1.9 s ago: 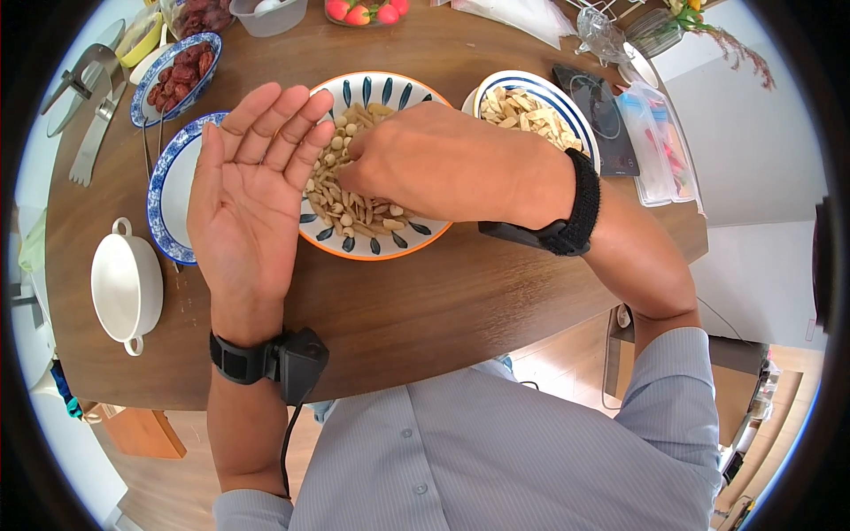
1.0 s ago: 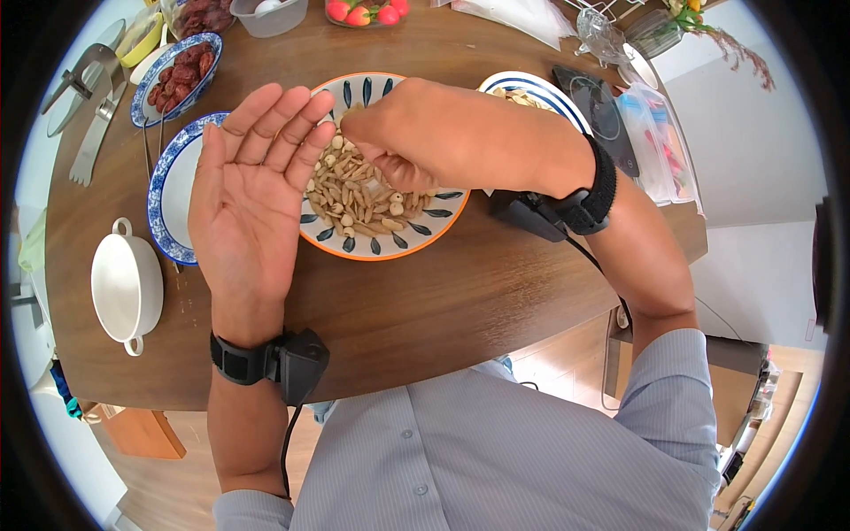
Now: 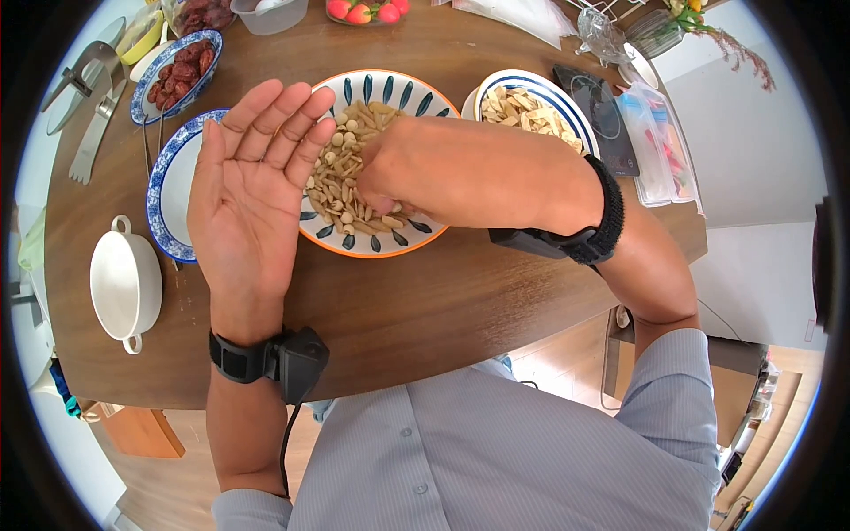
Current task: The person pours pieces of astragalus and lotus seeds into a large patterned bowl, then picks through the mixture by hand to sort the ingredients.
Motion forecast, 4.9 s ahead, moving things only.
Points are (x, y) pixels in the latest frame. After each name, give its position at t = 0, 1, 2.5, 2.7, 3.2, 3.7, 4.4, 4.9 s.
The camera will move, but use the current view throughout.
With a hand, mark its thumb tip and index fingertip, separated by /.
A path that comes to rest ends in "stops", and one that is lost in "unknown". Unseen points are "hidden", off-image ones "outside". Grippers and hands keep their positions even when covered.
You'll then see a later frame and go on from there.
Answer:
right hand: (396, 199)/(403, 192) (428, 166)/(427, 154) (410, 170)/(414, 161) (501, 132)/(511, 129) (355, 201)/(365, 189) (366, 188)/(372, 178) (425, 168)/(412, 157) (387, 185)/(380, 178)

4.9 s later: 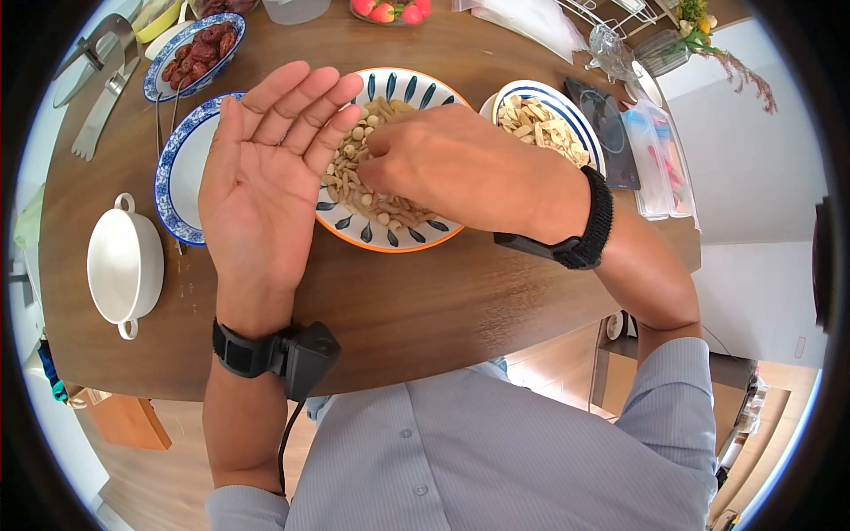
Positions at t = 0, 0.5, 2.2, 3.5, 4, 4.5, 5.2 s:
right hand: (407, 181)/(400, 174) (444, 149)/(444, 140) (400, 143)/(390, 140) (404, 145)/(404, 142) (412, 139)/(415, 137) (402, 144)/(403, 143) (397, 145)/(396, 138)

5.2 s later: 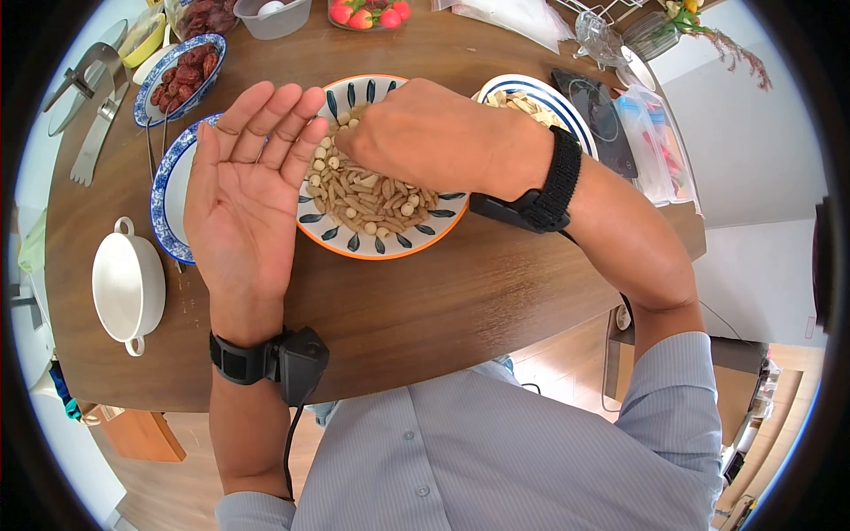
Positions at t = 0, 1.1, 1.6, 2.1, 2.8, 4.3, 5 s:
right hand: (378, 152)/(378, 145) (536, 117)/(542, 109) (385, 169)/(380, 159) (374, 168)/(375, 161) (388, 147)/(385, 143) (380, 167)/(371, 159) (385, 167)/(382, 159)

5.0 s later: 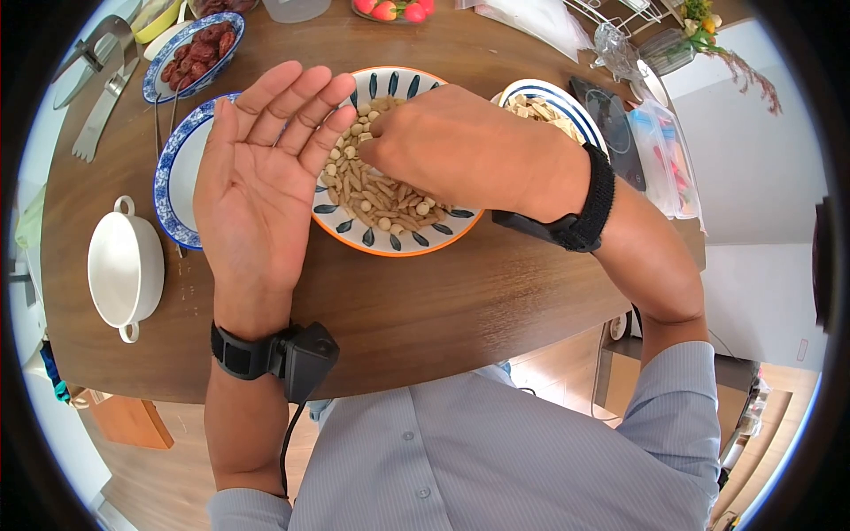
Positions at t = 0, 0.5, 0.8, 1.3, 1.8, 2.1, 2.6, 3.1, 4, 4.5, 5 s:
pale astragalus slice: hidden hidden hidden hidden (403, 139) (566, 139) hidden hidden hidden hidden hidden
right hand: (405, 161)/(403, 153) (398, 168)/(401, 158) (398, 166)/(399, 159) (402, 157)/(400, 151) (436, 139)/(432, 134) (571, 135)/(571, 129) (452, 164)/(452, 160) (443, 162)/(434, 159) (498, 111)/(489, 101) (415, 102)/(419, 106) (412, 125)/(409, 123)

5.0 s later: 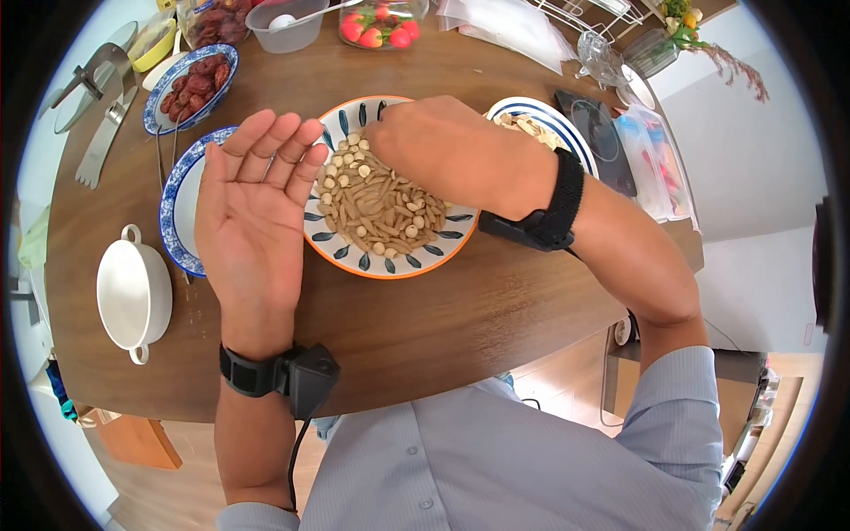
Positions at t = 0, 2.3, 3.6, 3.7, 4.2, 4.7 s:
right hand: (401, 153)/(398, 151) (390, 177)/(385, 165) (407, 126)/(408, 125) (397, 129)/(399, 127) (395, 141)/(397, 135) (398, 146)/(397, 133)

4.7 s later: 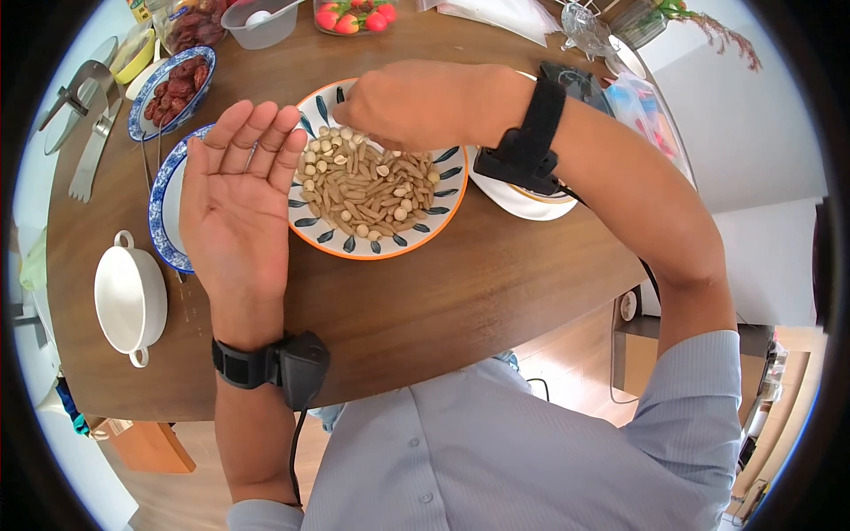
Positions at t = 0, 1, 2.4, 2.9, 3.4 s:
right hand: (377, 126)/(376, 113) (411, 122)/(411, 119) (445, 133)/(430, 124) (515, 103)/(508, 90) (409, 130)/(414, 125)

